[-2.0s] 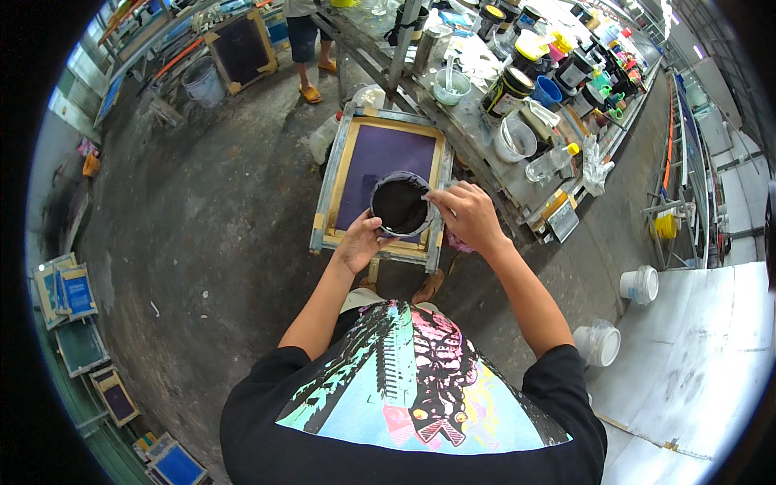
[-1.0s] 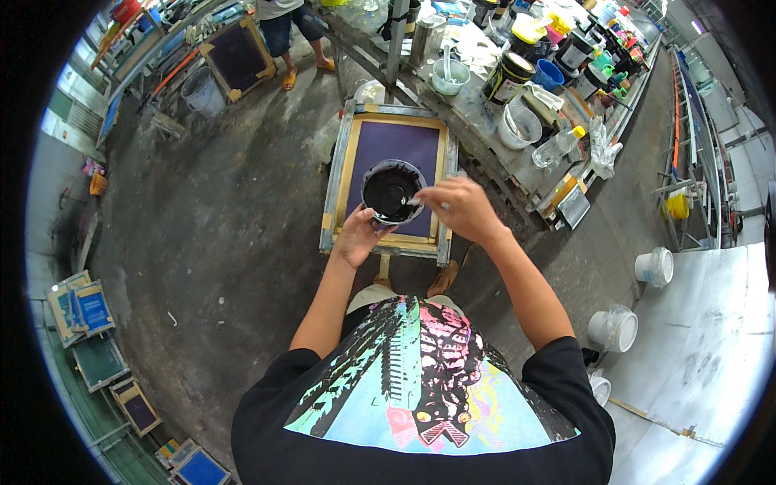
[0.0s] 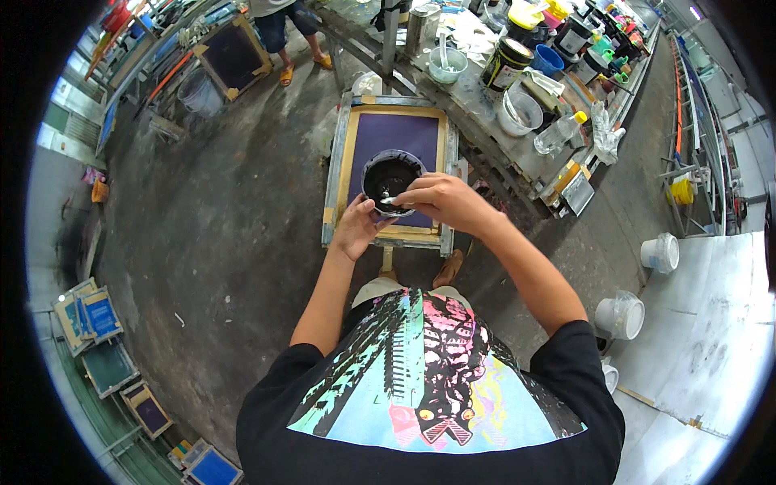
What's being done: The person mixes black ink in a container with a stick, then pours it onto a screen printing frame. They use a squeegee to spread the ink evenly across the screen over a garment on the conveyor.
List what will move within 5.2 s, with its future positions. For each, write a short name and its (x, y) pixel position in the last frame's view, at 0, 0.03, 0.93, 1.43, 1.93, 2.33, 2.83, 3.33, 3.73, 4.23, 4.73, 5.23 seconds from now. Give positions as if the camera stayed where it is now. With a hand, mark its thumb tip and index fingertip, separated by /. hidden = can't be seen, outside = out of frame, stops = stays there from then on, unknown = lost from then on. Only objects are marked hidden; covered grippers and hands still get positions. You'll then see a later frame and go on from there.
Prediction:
plastic container of black ink: (393, 183) (393, 183) (406, 186) (403, 179) (392, 179) (392, 182) (411, 181) (384, 178) (377, 189) (353, 172) (365, 160) (354, 168)
pale mixing stick: (389, 200) (395, 202) (435, 177) (413, 163) (419, 178) (416, 193) (427, 174) (403, 159) (414, 173) (426, 179) (426, 164) (391, 156)
left hand: (374, 204)/(380, 191) (373, 203)/(379, 190) (392, 203)/(389, 188) (383, 195)/(387, 181) (372, 196)/(378, 189) (375, 199)/(377, 190) (391, 200)/(392, 187) (359, 198)/(365, 185) (375, 205)/(360, 187) (356, 193)/(335, 169) (366, 180)/(342, 151) (342, 178)/(332, 169)
right hand: (414, 209)/(397, 200) (421, 206)/(403, 198) (455, 169)/(444, 170) (436, 174)/(426, 166) (425, 181)/(419, 175) (422, 191)/(417, 184) (435, 184)/(429, 177) (404, 177)/(395, 170) (418, 187)/(412, 178) (428, 190)/(424, 181) (421, 170)/(417, 164) (388, 165)/(384, 161)

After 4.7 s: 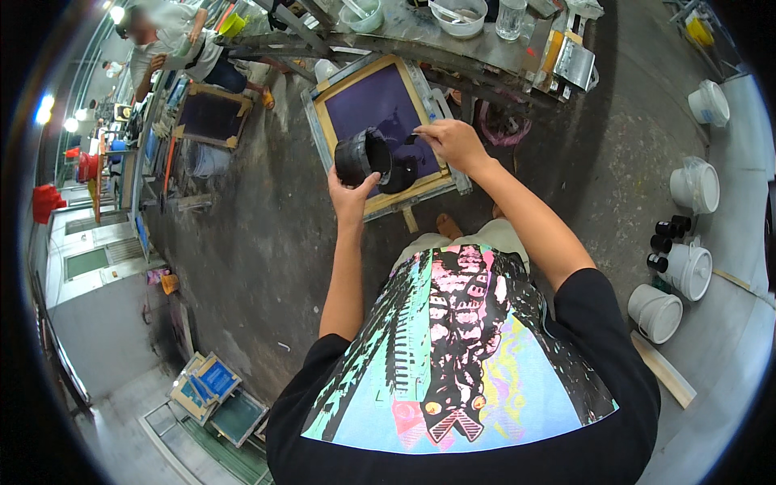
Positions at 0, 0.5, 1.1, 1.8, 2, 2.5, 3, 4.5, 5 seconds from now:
plastic container of black ink: (363, 159) (351, 171) (346, 187) (357, 81) (343, 74) (361, 121) stops
pale mixing stick: (413, 136) (381, 144) (364, 157) (343, 75) (326, 77) (307, 107) (307, 107) hidden hidden
purple screen printing frame: (380, 131) (380, 131) (380, 131) (380, 131) (380, 131) (380, 131) (380, 131) (270, 233) (217, 254)
metal-handled squeegee: (571, 61) (571, 61) (571, 61) (571, 61) (571, 61) (525, 134) (389, 233) (278, 342) (246, 352)
left hand: (378, 173)/(345, 157) (359, 180)/(349, 175) (367, 193)/(358, 189) (358, 101)/(368, 98) (345, 94)/(352, 95) (368, 172)/(352, 166) (411, 227)/(400, 219) (302, 338)/(304, 331) (278, 352)/(279, 347)
right hand: (424, 137)/(418, 132) (393, 147)/(389, 144) (378, 151)/(372, 146) (580, 147)/(584, 137) (576, 154)/(581, 150) (550, 168)/(553, 160) (445, 181)/(437, 148) (307, 165)/(309, 149) (237, 197)/(237, 193)

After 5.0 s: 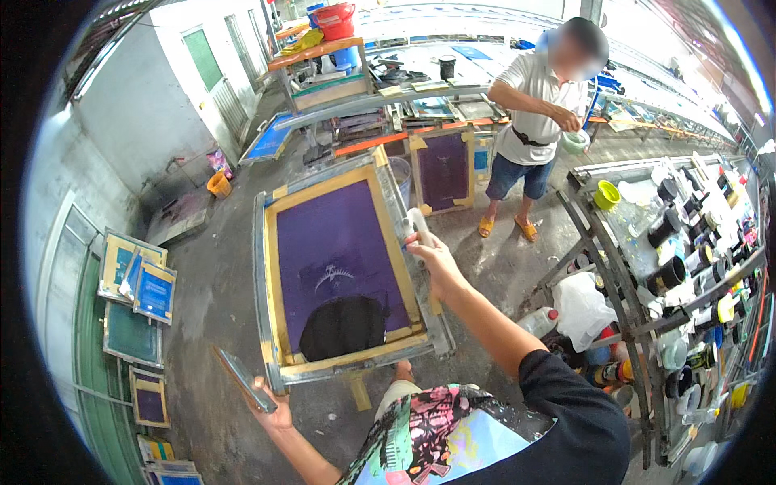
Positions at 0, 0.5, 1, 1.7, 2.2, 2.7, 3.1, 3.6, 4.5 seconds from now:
purple screen printing frame: (339, 267) (384, 147) (435, 82) (513, 64) (562, 59) (586, 67) (595, 79) (606, 81) (582, 42)
metal-handled squeegee: (245, 380) (265, 246) (307, 165) (351, 116) (440, 87) (500, 85) (528, 83) (546, 75) (521, 50)
left hand: (251, 385)/(257, 382) (266, 262)/(270, 262) (301, 168)/(307, 174) (349, 113)/(361, 121) (437, 71)/(446, 77) (487, 79)/(496, 83) (512, 87)/(518, 90) (535, 72)/(541, 76) (512, 51)/(516, 53)
right hand: (411, 246)/(411, 241) (487, 195)/(474, 208) (503, 167)/(495, 179) (547, 117)/(541, 126) (604, 140)/(596, 147) (631, 152)/(624, 158) (649, 153)/(643, 162) (660, 147)/(653, 155) (634, 74)/(631, 83)

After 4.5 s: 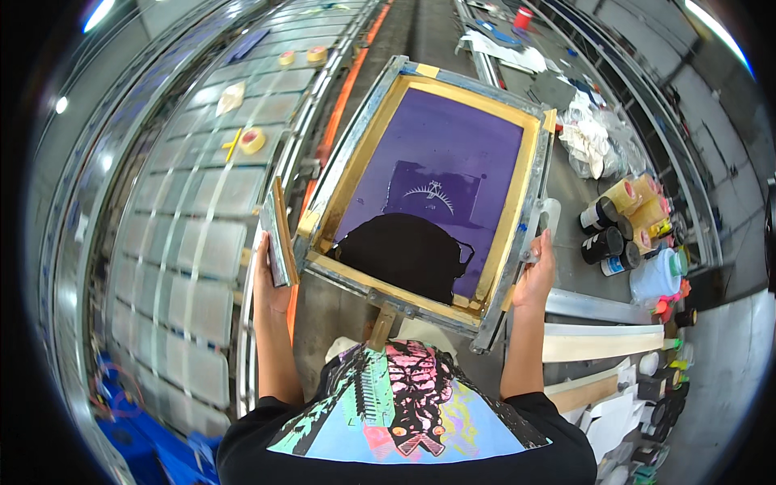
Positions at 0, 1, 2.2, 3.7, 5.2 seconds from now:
purple screen printing frame: (424, 192) (409, 82) outside outside (506, 17)
metal-handled squeegee: (278, 233) (312, 144) (307, 41) outside outside
left hand: (262, 238)/(275, 233) (298, 149)/(306, 142) (299, 41)/(307, 45) outside outside
right hand: (550, 234)/(540, 257) (486, 98)/(482, 115) (461, 8)/(454, 8) (495, 2)/(498, 2) (535, 74)/(537, 79)

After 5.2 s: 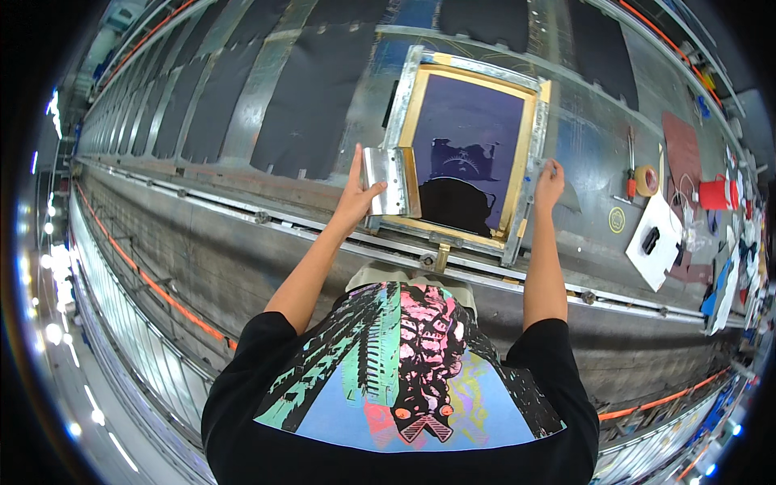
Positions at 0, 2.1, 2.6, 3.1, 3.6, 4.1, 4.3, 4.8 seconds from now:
purple screen printing frame: (464, 153) (460, 145) (461, 135) (461, 135) (461, 135) (445, 148) (430, 152) (435, 113)
metal-handled squeegee: (392, 182) (445, 126) (442, 189) (435, 181) (449, 130) (446, 200) (435, 214) (419, 180)
left hand: (385, 181)/(365, 150) (425, 145)/(431, 134) (425, 185)/(444, 179) (421, 177)/(438, 173) (432, 128)/(443, 126) (430, 215)/(442, 197) (417, 234)/(434, 209) (400, 197)/(416, 174)
right hand: (546, 162)/(548, 161) (523, 152)/(522, 147) (533, 153)/(531, 149) (528, 146)/(526, 142) (526, 144)/(524, 140) (538, 142)/(537, 136) (531, 145)/(529, 138) (513, 122)/(512, 119)

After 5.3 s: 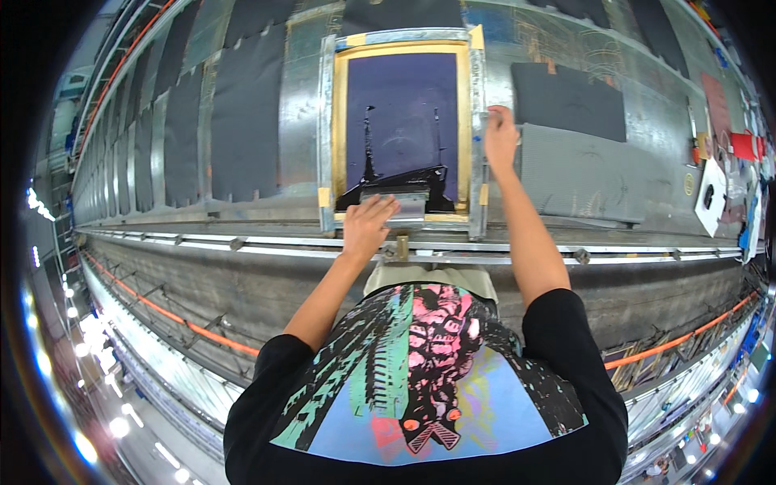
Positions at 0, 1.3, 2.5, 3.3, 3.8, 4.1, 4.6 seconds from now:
purple screen printing frame: (401, 130) (398, 134) (386, 153) (386, 148) (386, 148) (389, 156) (356, 158)
metal-handled squeegee: (395, 204) (399, 167) (385, 209) (390, 194) (389, 172) (395, 216) (356, 216)
left hand: (386, 222)/(398, 200) (386, 167)/(398, 162) (374, 226)/(383, 208) (378, 198)/(390, 189) (375, 180)/(387, 173) (384, 230)/(395, 211) (348, 233)/(356, 211)
right hand: (495, 114)/(492, 110) (493, 119)/(489, 115) (457, 132)/(456, 128) (481, 124)/(478, 121) (476, 129)/(473, 126) (493, 128)/(490, 123) (454, 138)/(451, 134)

